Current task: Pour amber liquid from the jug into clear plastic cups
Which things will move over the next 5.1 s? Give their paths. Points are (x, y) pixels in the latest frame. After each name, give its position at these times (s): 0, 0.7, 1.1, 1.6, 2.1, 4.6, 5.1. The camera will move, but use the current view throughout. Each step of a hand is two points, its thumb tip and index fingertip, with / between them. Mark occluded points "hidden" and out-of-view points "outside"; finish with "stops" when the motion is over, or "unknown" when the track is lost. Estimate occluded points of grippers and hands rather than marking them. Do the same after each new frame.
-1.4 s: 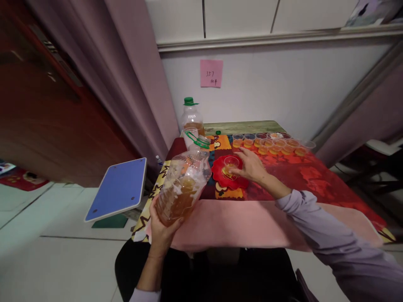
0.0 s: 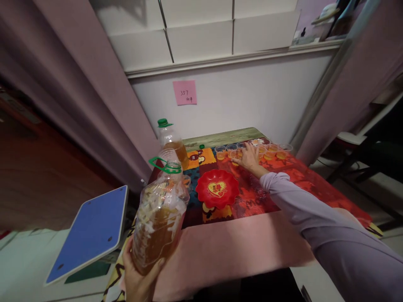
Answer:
open plastic jug of amber liquid: (161, 216) (162, 218) (163, 217) (165, 220) (164, 216) (171, 214) (170, 216)
clear plastic cup: hidden hidden hidden (203, 179) (216, 186) (220, 184) (220, 184)
left hand: (163, 252)/(134, 236) (164, 256)/(135, 237) (164, 258)/(135, 237) (166, 258)/(136, 236) (166, 257)/(136, 236) (166, 249)/(133, 215) (165, 249)/(133, 212)
right hand: (233, 159)/(240, 151) (227, 158)/(234, 149) (186, 190)/(183, 189) (209, 180)/(207, 180) (221, 188)/(218, 188) (206, 192)/(190, 194) (208, 191)/(188, 195)

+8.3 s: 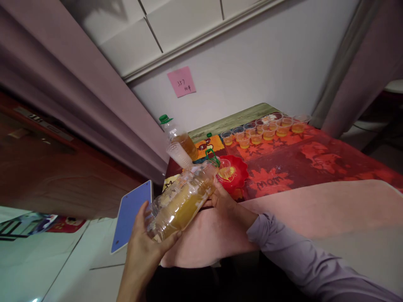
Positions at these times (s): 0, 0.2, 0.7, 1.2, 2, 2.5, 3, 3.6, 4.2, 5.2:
open plastic jug of amber liquid: (181, 201) (181, 201) (182, 202) (181, 201) (181, 201) (181, 202) (185, 198) (175, 200) (173, 202) (173, 203)
clear plastic cup: (225, 169) (225, 169) (225, 169) (225, 169) (225, 169) (225, 169) (225, 169) (225, 169) (222, 170) (229, 143)

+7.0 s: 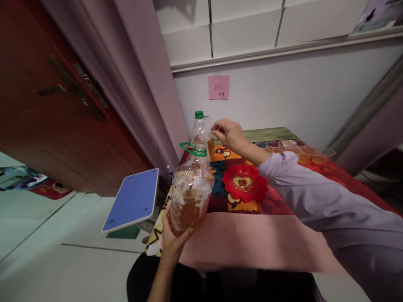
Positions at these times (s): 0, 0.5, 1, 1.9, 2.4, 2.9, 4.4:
open plastic jug of amber liquid: (191, 193) (190, 191) (189, 191) (205, 196) (204, 196) (205, 195) (207, 193)
clear plastic cup: (207, 133) (243, 177) stops
left hand: (192, 226)/(171, 206) (193, 224)/(171, 205) (194, 224)/(172, 205) (203, 225)/(176, 195) (199, 223)/(171, 191) (200, 221)/(171, 188) (201, 218)/(175, 182)
right hand: (214, 133)/(211, 133) (250, 178)/(247, 181) (244, 177)/(246, 165) (230, 188)/(223, 176) (232, 186)/(223, 177) (235, 185)/(222, 180) (238, 183)/(222, 179)

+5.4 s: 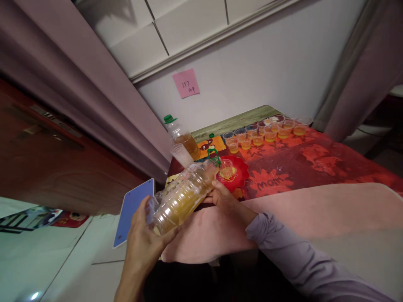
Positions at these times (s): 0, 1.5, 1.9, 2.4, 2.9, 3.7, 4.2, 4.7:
open plastic jug of amber liquid: (183, 197) (183, 198) (186, 192) (176, 195) (174, 196) (171, 195) stops
clear plastic cup: (227, 169) (227, 169) (227, 169) (227, 169) (223, 169) (255, 146) (298, 136) (299, 135)
left hand: (178, 223)/(150, 196) (179, 222)/(152, 196) (188, 222)/(162, 203) (182, 226)/(160, 212) (181, 225)/(161, 213) (182, 222)/(161, 210) stops
right hand: (211, 180)/(200, 177) (211, 180)/(202, 177) (209, 184)/(207, 170) (199, 200)/(196, 189) (219, 174)/(225, 158) (251, 147)/(259, 138) (292, 136)/(303, 133) unknown

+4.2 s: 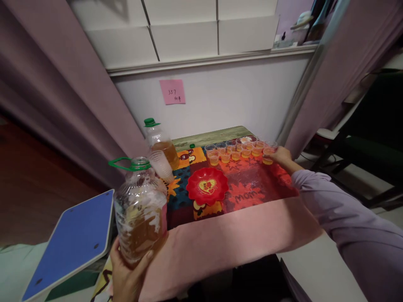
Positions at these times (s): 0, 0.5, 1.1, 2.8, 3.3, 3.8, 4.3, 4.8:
open plastic jug of amber liquid: (140, 213) (140, 213) (141, 213) (147, 215) (146, 213) (145, 210) (150, 215) (156, 217)
clear plastic cup: hidden hidden hidden (152, 157) (173, 154) (205, 185) stops
left hand: (153, 247)/(123, 233) (152, 247)/(124, 233) (153, 246)/(124, 233) (151, 256)/(122, 238) (152, 253)/(124, 238) stops

